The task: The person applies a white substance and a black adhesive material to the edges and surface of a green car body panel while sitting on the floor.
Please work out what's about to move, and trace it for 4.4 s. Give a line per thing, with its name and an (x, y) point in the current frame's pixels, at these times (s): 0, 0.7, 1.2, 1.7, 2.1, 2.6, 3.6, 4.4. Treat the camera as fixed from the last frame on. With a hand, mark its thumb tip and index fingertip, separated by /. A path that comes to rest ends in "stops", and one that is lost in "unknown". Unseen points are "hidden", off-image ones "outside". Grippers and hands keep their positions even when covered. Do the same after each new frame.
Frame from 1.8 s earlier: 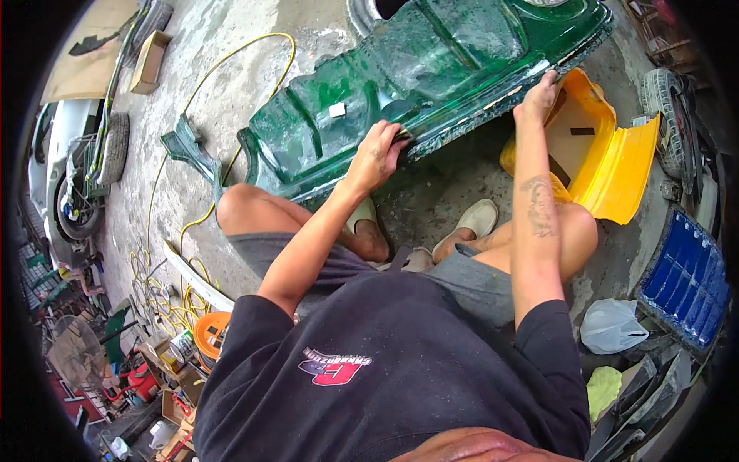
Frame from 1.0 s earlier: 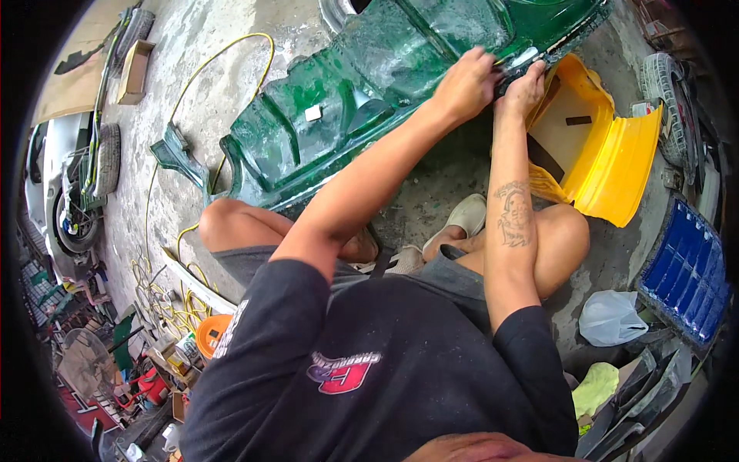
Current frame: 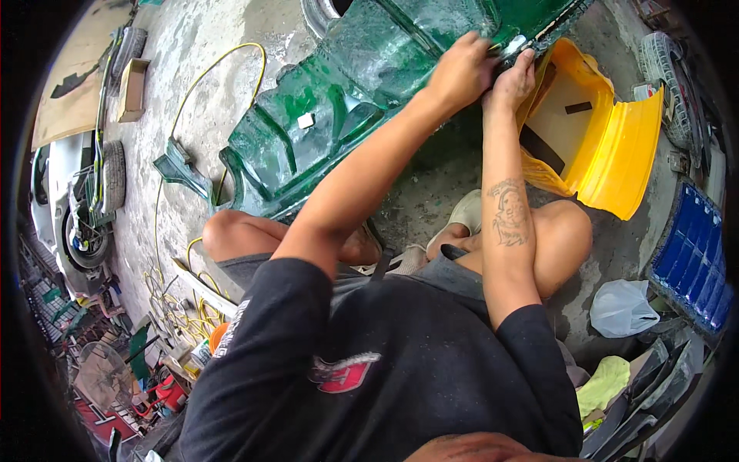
green car body panel: (369, 87) (378, 82) (363, 99) (367, 97) (370, 90) (365, 81) (362, 69) (366, 93)
small black sanding block: (492, 53) (380, 136) (350, 160) (344, 165) (429, 108) (477, 65) (503, 31) (353, 154)
left hand: (489, 65)/(484, 54) (393, 135)/(394, 118) (360, 162)/(358, 147) (353, 170)/(352, 157) (420, 121)/(418, 110) (462, 85)/(466, 74) (496, 45)/(495, 35) (358, 160)/(356, 145)
right hand: (535, 53)/(517, 42) (534, 54)/(517, 46) (513, 38)/(516, 45) (514, 37)/(516, 48) (530, 40)/(518, 47) (529, 48)/(518, 40) (520, 39)/(503, 35) (535, 39)/(528, 42)

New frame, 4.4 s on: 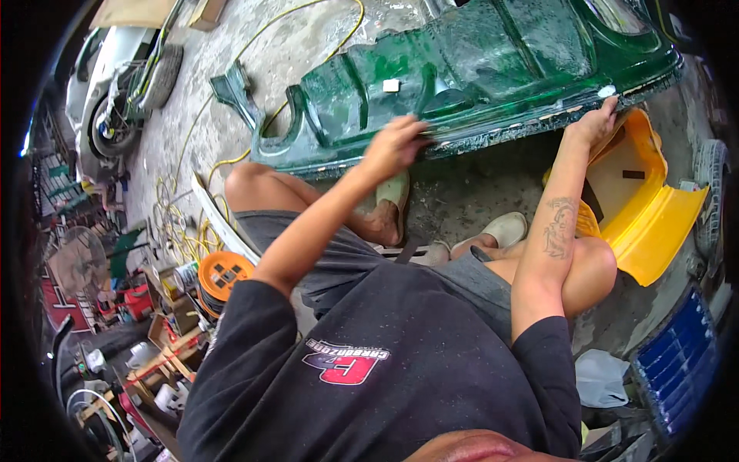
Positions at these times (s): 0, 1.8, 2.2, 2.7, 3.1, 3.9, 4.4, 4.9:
left hand: (427, 140)/(431, 125) (429, 150)/(426, 133) (429, 149)/(425, 132) (427, 150)/(424, 134) (427, 150)/(425, 133) (426, 150)/(425, 135) (428, 151)/(427, 136) (418, 137)/(416, 123)
right hand: (616, 97)/(606, 97) outside outside/(585, 435) (530, 405)/(528, 357) (484, 381)/(472, 327) (433, 340)/(409, 291) (445, 340)/(416, 288) unknown

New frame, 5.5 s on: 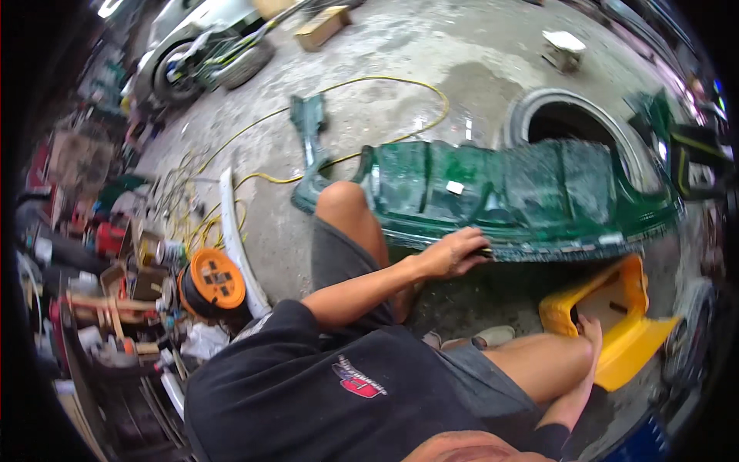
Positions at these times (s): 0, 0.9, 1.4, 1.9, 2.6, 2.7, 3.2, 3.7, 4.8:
green car body panel: (497, 200) (485, 195) (485, 195) (486, 194) (487, 199) (482, 196) (485, 197) (484, 196) (482, 206)
small black sanding block: (484, 249) (492, 289) (547, 279) (497, 228) (516, 236) (489, 236) (512, 235) (506, 237) (421, 236)
left hand: (478, 259)/(484, 246) (493, 294)/(492, 282) (555, 268)/(557, 268) (498, 241)/(500, 228) (516, 242)/(522, 231) (494, 240)/(503, 231) (521, 241)/(527, 232) (511, 244)/(517, 234) (424, 240)/(439, 230)
right hand: (578, 309)/(575, 313) (570, 298)/(568, 305) (576, 260)/(563, 274) (606, 237)/(598, 241) (595, 243)/(587, 233) (594, 243)/(587, 232) (594, 247)/(589, 235) (593, 247)/(585, 236) (597, 241)/(592, 236)

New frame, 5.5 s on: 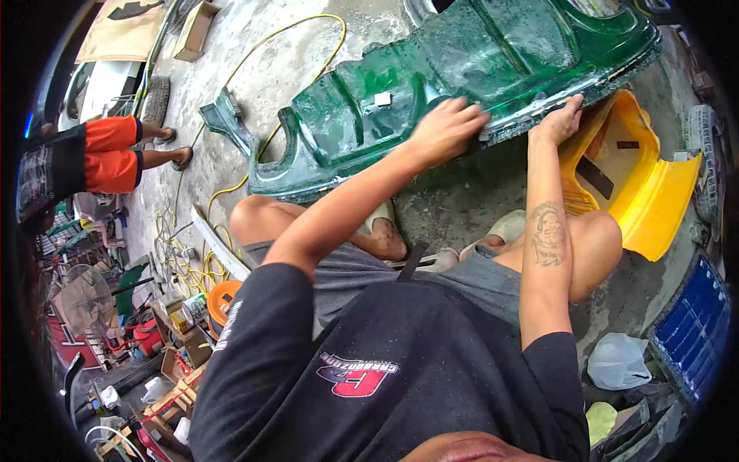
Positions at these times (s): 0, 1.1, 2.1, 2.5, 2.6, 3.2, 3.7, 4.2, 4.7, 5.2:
green car body panel: (439, 90) (450, 74) (454, 75) (450, 85) (443, 85) (443, 93) (454, 85) (451, 85) (440, 91) (440, 92)
small black sanding block: (479, 125) (562, 82) (486, 124) (473, 126) (414, 153) (472, 126) (509, 108) (496, 112) (404, 152) (424, 114)
left hand: (457, 138)/(478, 119) (553, 94)/(560, 82) (490, 126)/(495, 112) (472, 137)/(482, 121) (422, 156)/(432, 139) (472, 135)/(469, 124) (515, 113)/(517, 91) (509, 119)/(511, 97) (416, 158)/(419, 137) (442, 120)/(434, 107)

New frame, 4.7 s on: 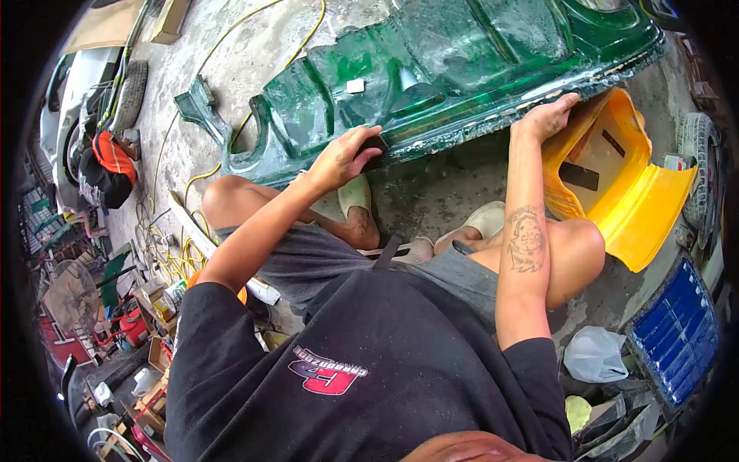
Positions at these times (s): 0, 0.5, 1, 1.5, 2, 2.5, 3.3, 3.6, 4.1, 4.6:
green car body panel: (416, 79) (417, 78) (418, 79) (428, 74) (435, 73) (426, 76) (405, 81) (418, 78) (435, 70) (437, 70)
small black sanding block: (374, 143) (396, 103) (418, 134) (441, 128) (485, 110) (490, 107) (435, 118) (417, 126) (485, 102) (494, 97)
left hand: (387, 149)/(391, 127) (415, 111)/(408, 96) (427, 137)/(430, 123) (446, 129)/(457, 115) (488, 115)/(495, 102) (489, 113)/(489, 101) (437, 130)/(432, 118) (427, 130)/(422, 121) (498, 107)/(491, 96) (504, 105)/(497, 97)
right hand: (579, 97)/(565, 86) (570, 84)/(564, 83) (561, 79)/(555, 86) (578, 95)/(557, 83) (576, 97)/(556, 83) (576, 96)/(558, 83) (579, 93)/(562, 86) (575, 92)/(555, 83) (575, 104)/(564, 92) (574, 102)/(557, 87)

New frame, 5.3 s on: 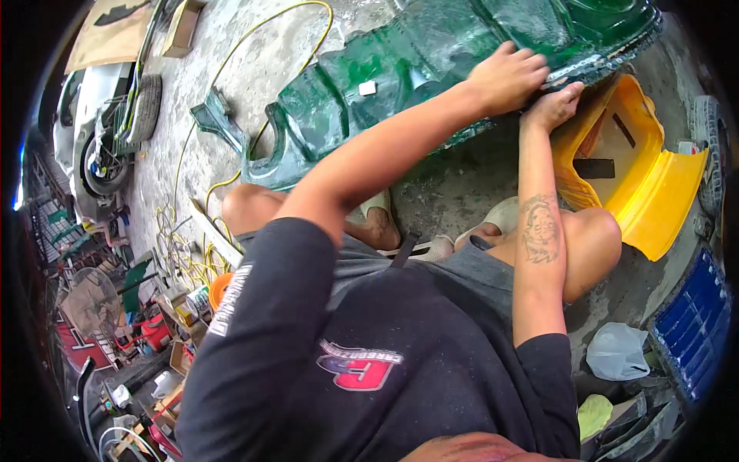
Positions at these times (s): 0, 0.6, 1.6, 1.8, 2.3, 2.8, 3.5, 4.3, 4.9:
green car body panel: (427, 75) (412, 78) (420, 74) (438, 75) (429, 75) (422, 72) (431, 80) (427, 74) (436, 68)
small black sanding block: (543, 76) hidden (472, 103) (465, 116) (512, 89) (486, 91) (437, 127) (508, 93) (557, 72)
left hand: (522, 92)/(529, 82) (503, 110)/(506, 95) (458, 124)/(456, 114) (459, 124)/(460, 113) (501, 104)/(502, 95) (486, 92)/(482, 83) (434, 135)/(439, 123) (493, 102)/(501, 92) (543, 77)/(547, 67)
right hand: (582, 86)/(563, 72) (578, 77)/(565, 80) (569, 68)/(555, 81) (585, 82)/(567, 75) (585, 82)/(564, 70) (581, 79)/(566, 70) (587, 81)/(570, 76) (582, 79)/(564, 68) (579, 77)/(554, 65)

